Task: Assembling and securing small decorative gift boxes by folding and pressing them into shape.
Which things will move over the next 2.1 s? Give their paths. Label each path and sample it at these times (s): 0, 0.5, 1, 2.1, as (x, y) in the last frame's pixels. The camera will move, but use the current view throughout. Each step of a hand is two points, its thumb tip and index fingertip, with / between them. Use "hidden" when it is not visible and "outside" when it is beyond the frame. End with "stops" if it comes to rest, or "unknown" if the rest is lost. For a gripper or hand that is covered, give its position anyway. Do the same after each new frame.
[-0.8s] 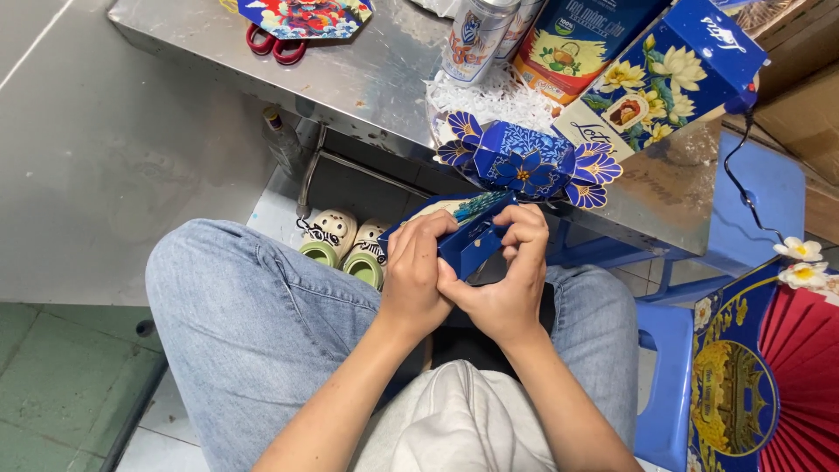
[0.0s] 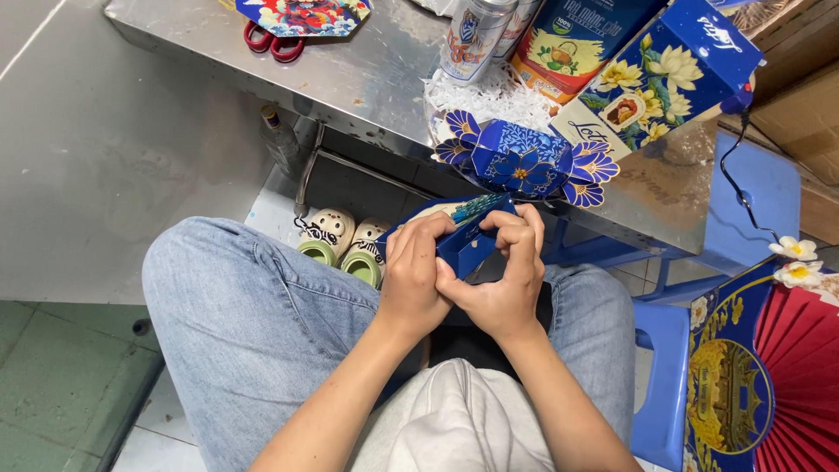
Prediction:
right hand: (435, 260)/(495, 254) (435, 259)/(498, 252) (434, 261)/(502, 252) (492, 238)/(523, 244)

